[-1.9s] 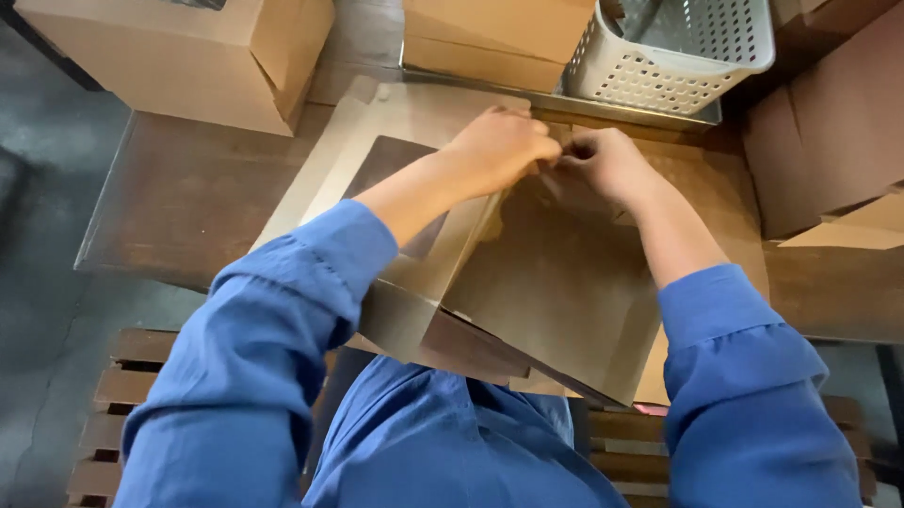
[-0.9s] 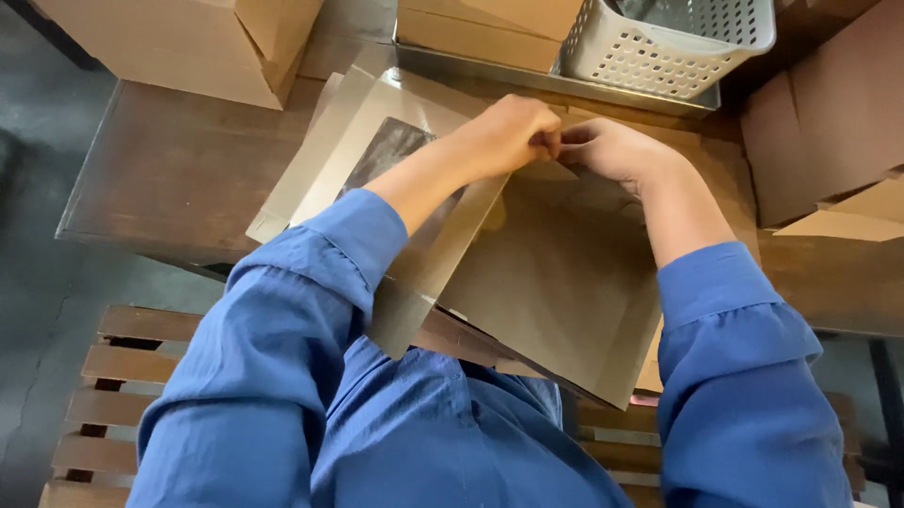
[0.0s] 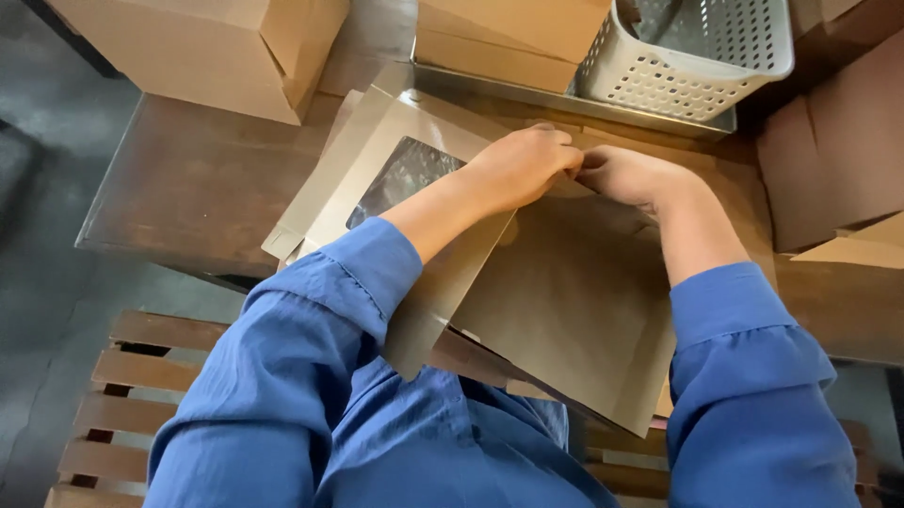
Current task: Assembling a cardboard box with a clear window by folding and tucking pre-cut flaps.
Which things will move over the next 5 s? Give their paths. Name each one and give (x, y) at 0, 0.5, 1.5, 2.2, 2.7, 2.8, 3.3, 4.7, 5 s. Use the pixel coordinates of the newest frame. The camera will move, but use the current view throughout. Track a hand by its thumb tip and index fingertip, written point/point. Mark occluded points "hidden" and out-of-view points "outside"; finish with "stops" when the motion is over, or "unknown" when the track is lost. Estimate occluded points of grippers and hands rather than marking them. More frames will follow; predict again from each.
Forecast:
left hand: (563, 171)/(564, 176) (563, 177)/(562, 173) (540, 186)/(570, 154) (540, 188)/(587, 149) (542, 193)/(604, 143) (548, 192)/(610, 132) (342, 346)/(345, 297) (471, 319)/(472, 332) (462, 314)/(461, 346)
right hand: (568, 177)/(559, 185) (575, 172)/(570, 179) (587, 192)/(574, 191) (560, 192)/(568, 192) (565, 192)/(572, 191) (567, 188)/(563, 181) (573, 197)/(573, 205) (631, 214)/(640, 186) (622, 220)/(644, 213)

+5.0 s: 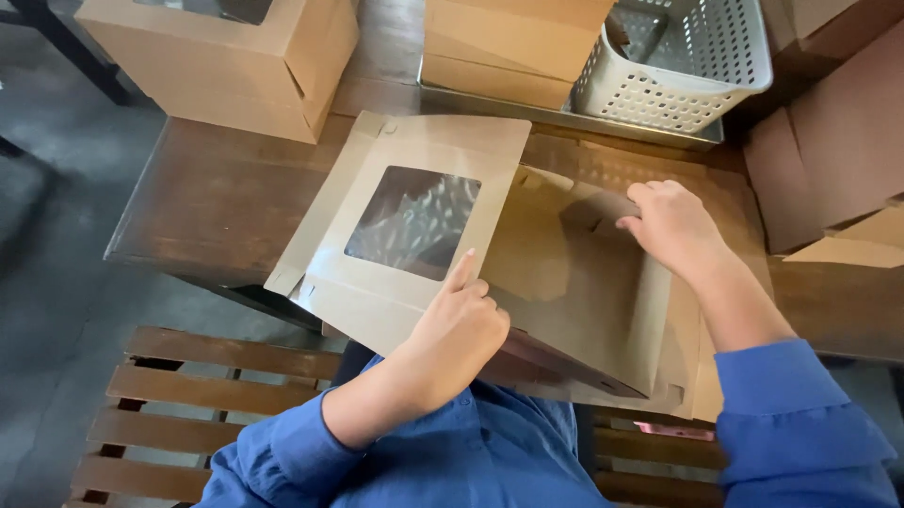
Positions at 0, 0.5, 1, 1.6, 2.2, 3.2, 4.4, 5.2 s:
brown cardboard box with clear window lid: (494, 254) (494, 255) (488, 249) (469, 236) (473, 238) (472, 240) (472, 233) (501, 229)
left hand: (474, 314)/(474, 344) (483, 320)/(482, 328) (482, 323)/(483, 336) (459, 328)/(476, 332) (472, 318)/(480, 322) (467, 311)/(477, 327) (487, 303)/(488, 317) (508, 311)/(521, 307)
right hand: (622, 225)/(642, 218) (642, 226)/(660, 230) (634, 226)/(645, 213) (613, 217)/(628, 191) (622, 340)/(615, 335) (617, 329)/(614, 331) (597, 327)/(612, 338) (567, 193)/(550, 137)

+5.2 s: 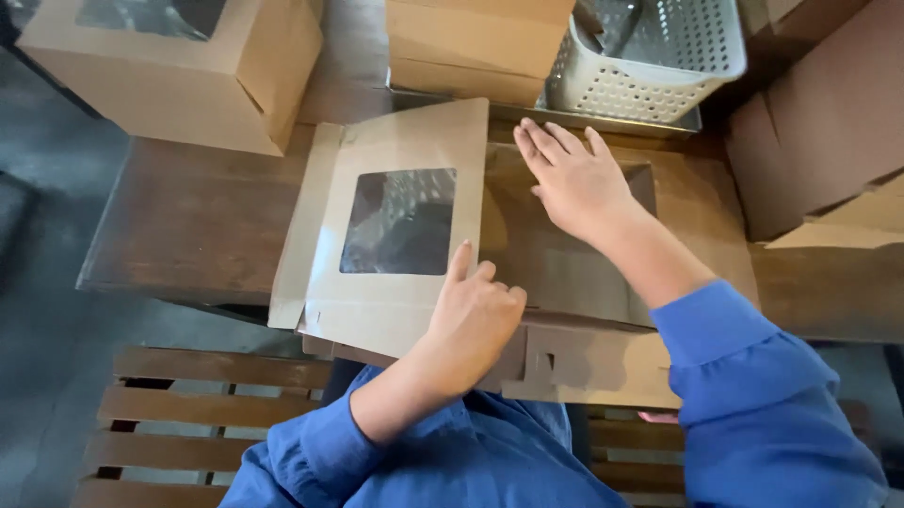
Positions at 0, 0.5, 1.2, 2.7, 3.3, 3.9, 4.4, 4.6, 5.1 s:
brown cardboard box with clear window lid: (480, 233) (479, 230) (479, 230) (535, 246) (534, 234) (534, 234) (537, 241) (535, 231) (535, 229)
left hand: (492, 316)/(504, 312) (497, 307)/(504, 305) (497, 302)/(501, 307) (391, 408)/(390, 413) (343, 345)/(375, 334) (392, 347)/(413, 352) (395, 355)/(403, 369) (392, 339)/(392, 391) (365, 383)/(326, 291)
right hand: (546, 191)/(526, 136) (625, 175)/(614, 159) (516, 153)/(527, 151) (642, 341)/(645, 278) (528, 314)/(526, 313) (442, 355)/(443, 308) (498, 357)/(496, 304) (501, 360)/(545, 278) (414, 335)/(406, 326)

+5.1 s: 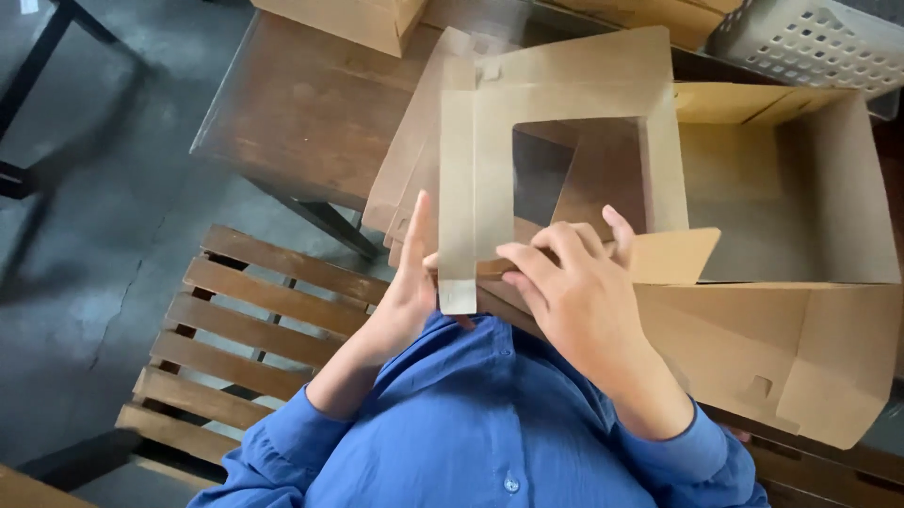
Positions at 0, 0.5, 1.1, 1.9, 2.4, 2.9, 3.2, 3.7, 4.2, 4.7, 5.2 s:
brown cardboard box with clear window lid: (671, 183) (663, 198) (674, 194) (678, 192) (684, 187) (687, 187) (670, 214) (669, 216) (670, 221) (672, 223) (671, 228)
left hand: (460, 301)/(431, 199) (463, 292)/(480, 287) (478, 292)/(510, 250) (491, 265)/(507, 283) (497, 275)/(493, 271) (480, 269)/(476, 186) (470, 210)/(453, 158) (448, 199)/(466, 188) (456, 196)/(467, 194) (465, 191)/(456, 193) (460, 196)/(455, 200)
right hand: (513, 267)/(509, 254) (514, 300)/(506, 311) (520, 293)/(503, 311) (512, 280)/(505, 304) (515, 276)/(510, 285) (518, 286)/(521, 300) (558, 356)/(539, 370) (562, 282)/(534, 257) (463, 161)/(467, 161) (466, 169)/(479, 177) (463, 185)/(483, 190)

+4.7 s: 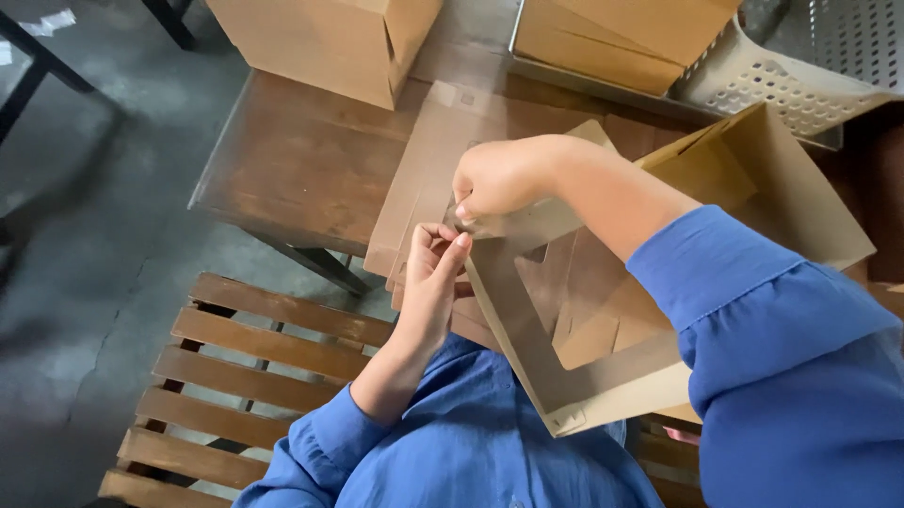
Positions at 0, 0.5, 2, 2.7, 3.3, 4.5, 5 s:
brown cardboard box with clear window lid: (657, 254) (655, 259) (664, 272) (665, 276) (666, 275) (674, 278) (680, 277)
left hand: (464, 236)/(455, 238) (458, 240)/(454, 243) (479, 266)/(467, 257) (477, 258)/(471, 247) (467, 252)/(469, 249) (479, 270)/(482, 240) (475, 265)/(487, 240)
right hand: (466, 217)/(477, 223) (465, 233)/(482, 235) (475, 250)/(488, 260) (480, 255)/(488, 258) (490, 259)/(479, 262) (503, 230)/(510, 241) (627, 185)/(605, 196)

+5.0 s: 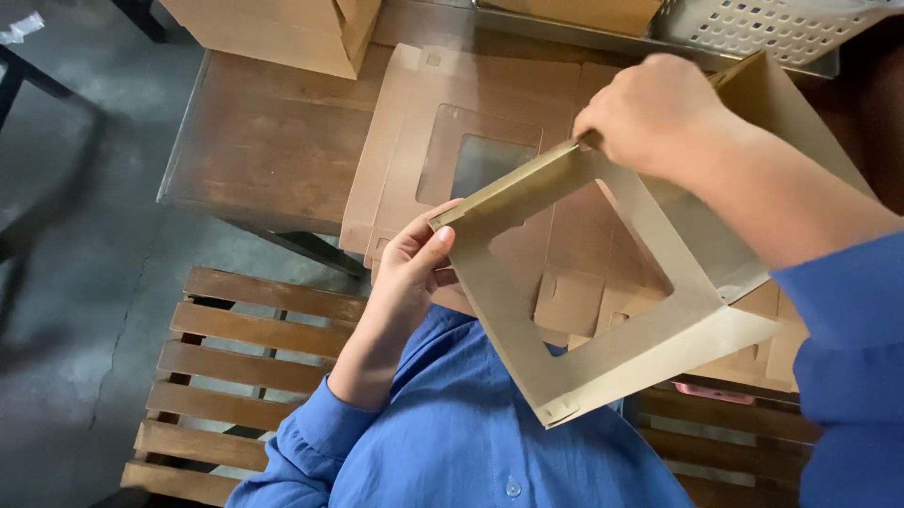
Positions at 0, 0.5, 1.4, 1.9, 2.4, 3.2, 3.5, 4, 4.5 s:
brown cardboard box with clear window lid: (664, 226) (658, 226) (650, 239) (622, 233) (586, 234) (607, 281) (608, 277) (641, 203) (679, 178)
left hand: (449, 231)/(462, 205) (441, 222)/(452, 195) (441, 236)/(431, 187) (411, 220)/(393, 172) (373, 228)/(361, 190) (492, 324)/(502, 228) (503, 265)/(517, 207) (505, 234)/(491, 169) (553, 232)/(518, 124)
right hand: (606, 133)/(586, 148) (480, 210)/(484, 189) (449, 186)/(449, 186) (609, 219)/(598, 141) (633, 352)/(749, 311) (651, 312)/(707, 264) (682, 312)/(709, 256) (704, 298)/(712, 261) (713, 262)/(799, 222)

